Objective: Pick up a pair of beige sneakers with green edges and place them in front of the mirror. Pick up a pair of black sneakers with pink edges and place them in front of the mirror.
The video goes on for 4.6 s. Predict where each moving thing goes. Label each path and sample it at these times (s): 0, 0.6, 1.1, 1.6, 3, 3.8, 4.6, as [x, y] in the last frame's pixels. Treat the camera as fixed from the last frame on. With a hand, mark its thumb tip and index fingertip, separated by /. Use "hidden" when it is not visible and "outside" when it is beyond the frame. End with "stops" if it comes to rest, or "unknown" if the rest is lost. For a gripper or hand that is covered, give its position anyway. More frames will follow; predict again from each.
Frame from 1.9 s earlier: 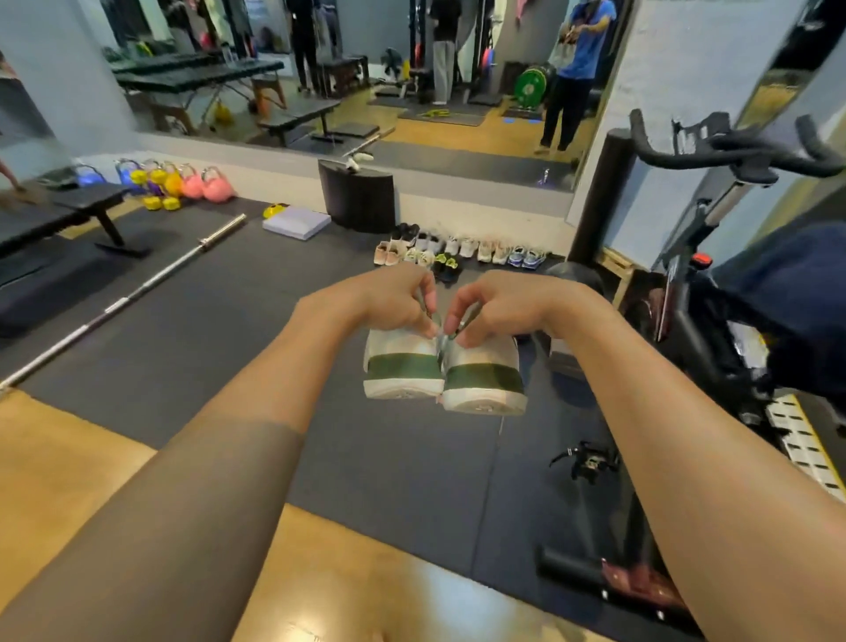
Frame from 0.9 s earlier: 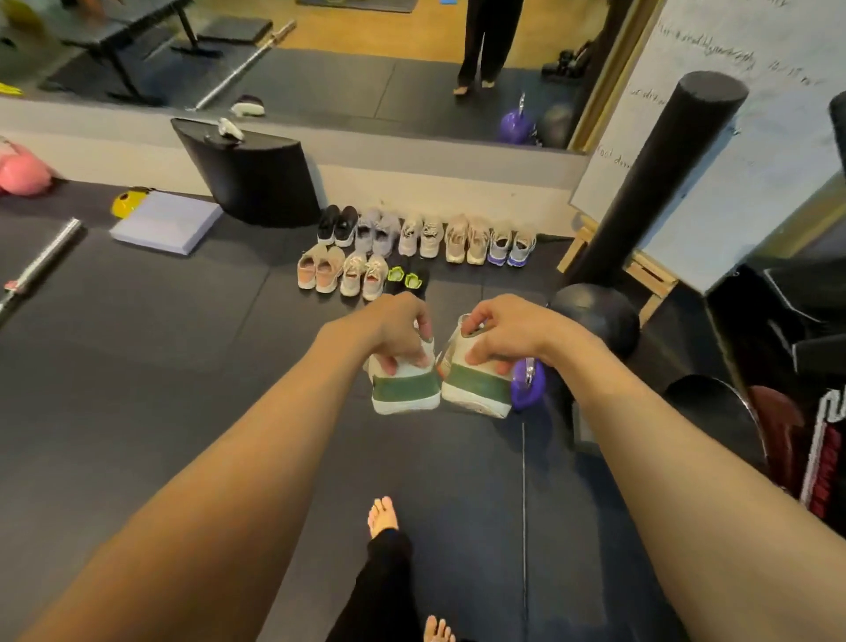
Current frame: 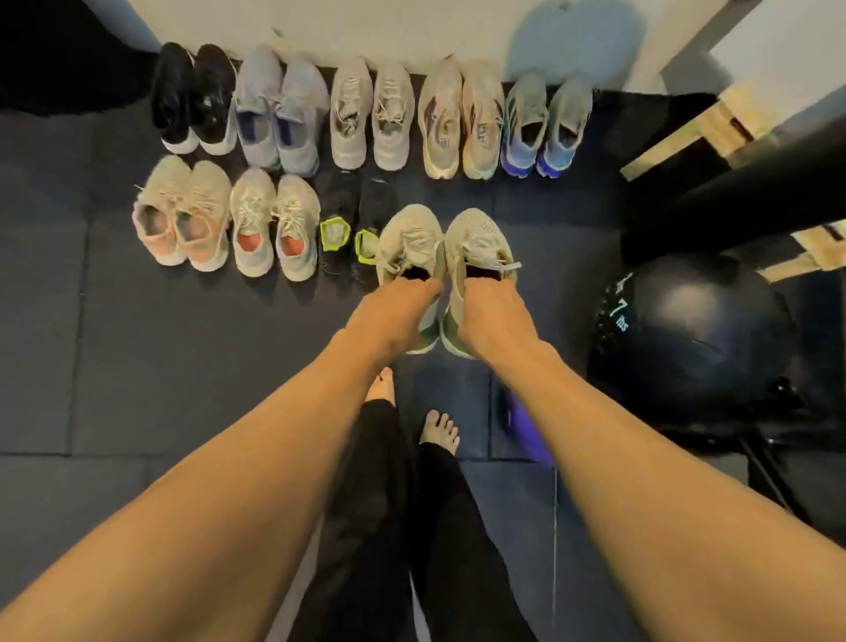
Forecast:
beige sneaker with green heel: [410, 265] [419, 224] [418, 220] [410, 165] hidden hidden hidden
beige sneaker with green heel: [478, 265] [460, 225] [457, 230] [461, 173] hidden hidden hidden
left hand: [416, 319]/[437, 290] [411, 274]/[432, 254] [427, 248]/[427, 239] outside unknown
right hand: [459, 320]/[463, 297] [452, 275]/[450, 265] [449, 267]/[450, 258] [457, 36]/outside unknown

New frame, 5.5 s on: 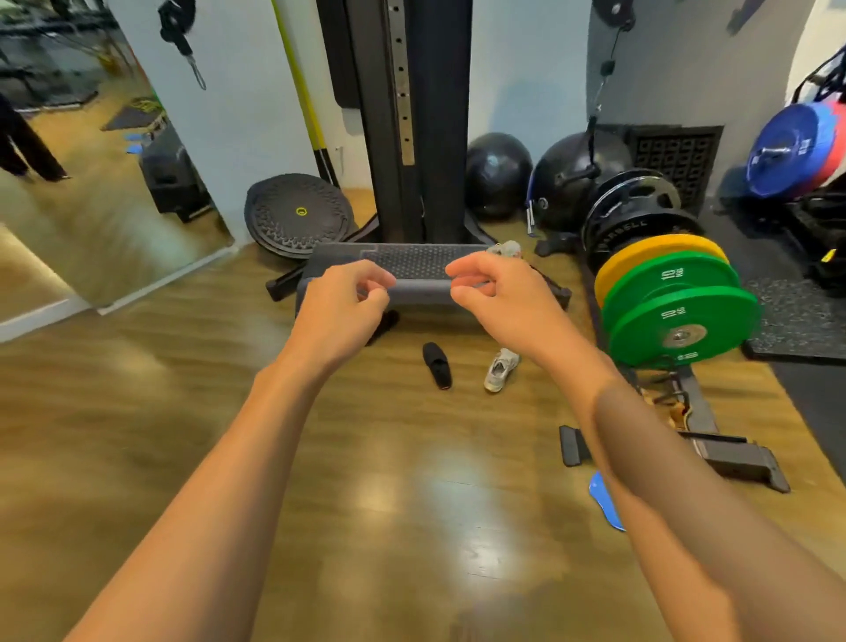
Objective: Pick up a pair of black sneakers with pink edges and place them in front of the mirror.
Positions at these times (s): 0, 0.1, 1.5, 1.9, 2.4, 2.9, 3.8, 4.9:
black shoe with pink heel stripes: [383, 324] [383, 324] [383, 324] [383, 324] [380, 323] [397, 301] [536, 148] hidden
black shoe with pink heel stripes: [438, 364] [438, 364] [436, 361] [433, 360] [407, 356] [412, 323] [551, 206] hidden
left hand: [379, 284]/[397, 281] [353, 260]/[370, 257] [392, 333]/[394, 334] [372, 331]/[376, 332] [374, 330]/[376, 329] [408, 284]/[406, 283] [549, 92]/[536, 96] unknown
right hand: [454, 286]/[441, 269] [418, 258]/[408, 245] [419, 360]/[424, 362] [409, 358]/[415, 360] [381, 351]/[389, 346] [408, 288]/[414, 287] [530, 127]/[538, 122] unknown

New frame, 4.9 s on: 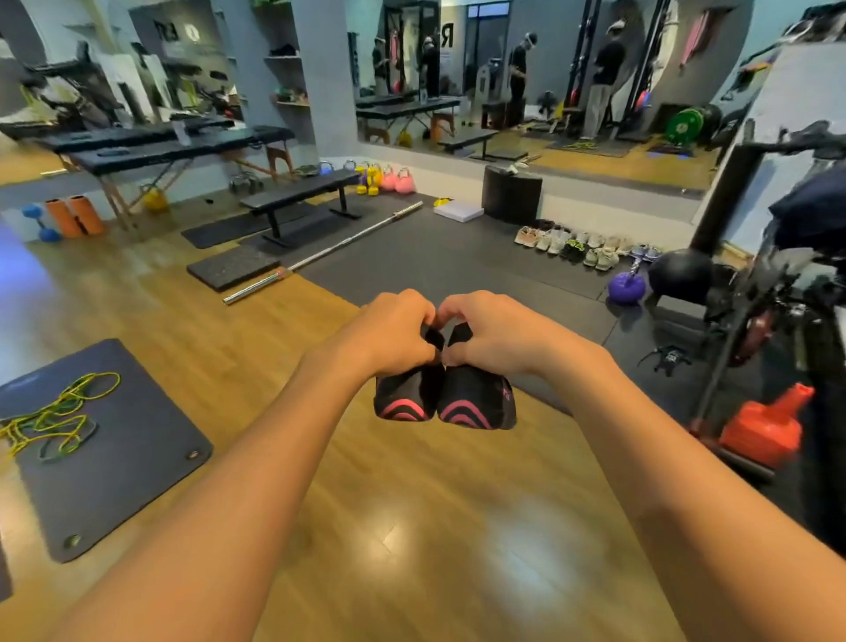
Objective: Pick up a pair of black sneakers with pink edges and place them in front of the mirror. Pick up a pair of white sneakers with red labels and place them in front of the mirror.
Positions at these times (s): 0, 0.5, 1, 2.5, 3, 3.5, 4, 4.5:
black shoe with pink heel stripes: [406, 387] [519, 257] [547, 202] [618, 174] [627, 208] [626, 248] [626, 260] [623, 265]
black shoe with pink heel stripes: [475, 390] [556, 263] [573, 205] [627, 173] [637, 212] [638, 248] [639, 261] [636, 266]
left hand: [441, 354]/[432, 346] [535, 227]/[536, 229] [561, 180]/[562, 179] [620, 162]/[623, 161] [626, 204]/[629, 204] [626, 245]/[629, 245] [626, 259]/[628, 260] [643, 202]/[643, 203]
right hand: [435, 353]/[427, 325] [542, 230]/[536, 220] [564, 179]/[561, 174] [631, 162]/[629, 160] [637, 208]/[636, 208] [639, 246]/[638, 246] [637, 262]/[635, 264] [644, 203]/[645, 203]

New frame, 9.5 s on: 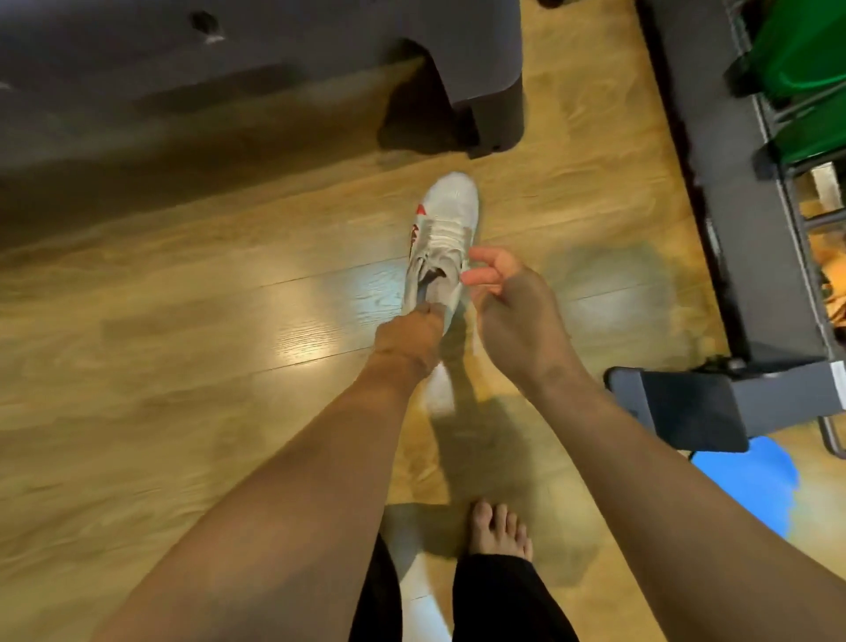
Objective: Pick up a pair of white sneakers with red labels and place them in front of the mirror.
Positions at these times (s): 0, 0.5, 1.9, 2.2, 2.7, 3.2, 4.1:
white sneaker with red label: [440, 248] [251, 285] hidden hidden hidden hidden hidden
left hand: [427, 343]/[434, 311] [264, 300]/[215, 253] unknown

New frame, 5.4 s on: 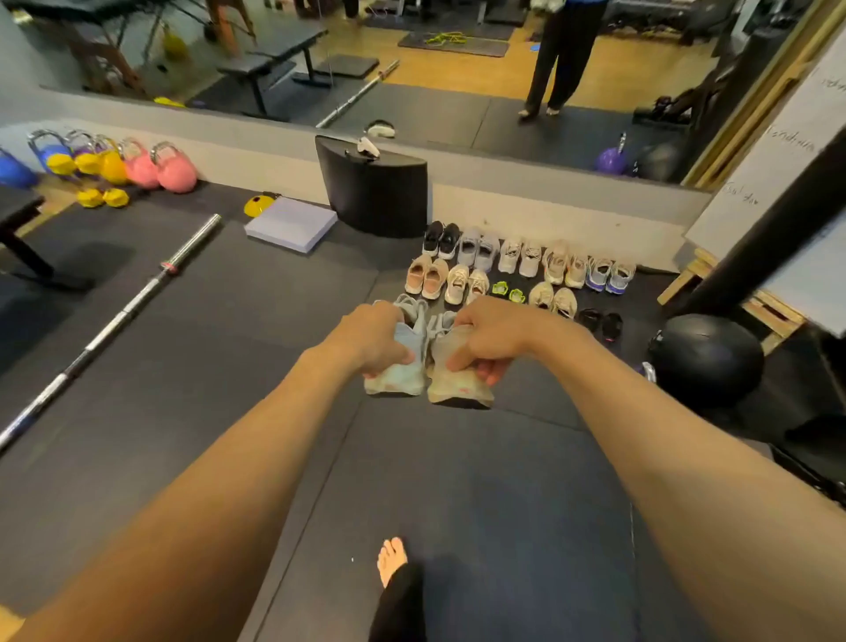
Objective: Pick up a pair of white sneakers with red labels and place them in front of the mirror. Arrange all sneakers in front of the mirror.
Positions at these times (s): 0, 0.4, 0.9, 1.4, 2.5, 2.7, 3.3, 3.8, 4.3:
white sneaker with red label: [399, 351] [401, 283] [403, 291] [403, 317] [419, 335] stops
white sneaker with red label: [457, 364] [439, 292] [427, 296] [424, 324] hidden hidden [426, 291] hidden hidden
left hand: [411, 355]/[398, 344] [398, 263]/[394, 258] [399, 283]/[400, 282] [399, 320]/[399, 318] [442, 226]/[442, 224] [439, 235]/[438, 232] [431, 249]/[431, 247] [470, 259]/[468, 257] [468, 258]/[466, 257]
right hand: [452, 366]/[457, 353] [432, 266]/[431, 258] [423, 279]/[424, 279] [415, 324]/[415, 321] [451, 224]/[450, 222] [450, 233]/[449, 232] [442, 253]/[440, 252] [479, 260]/[481, 256] [484, 258]/[482, 255]

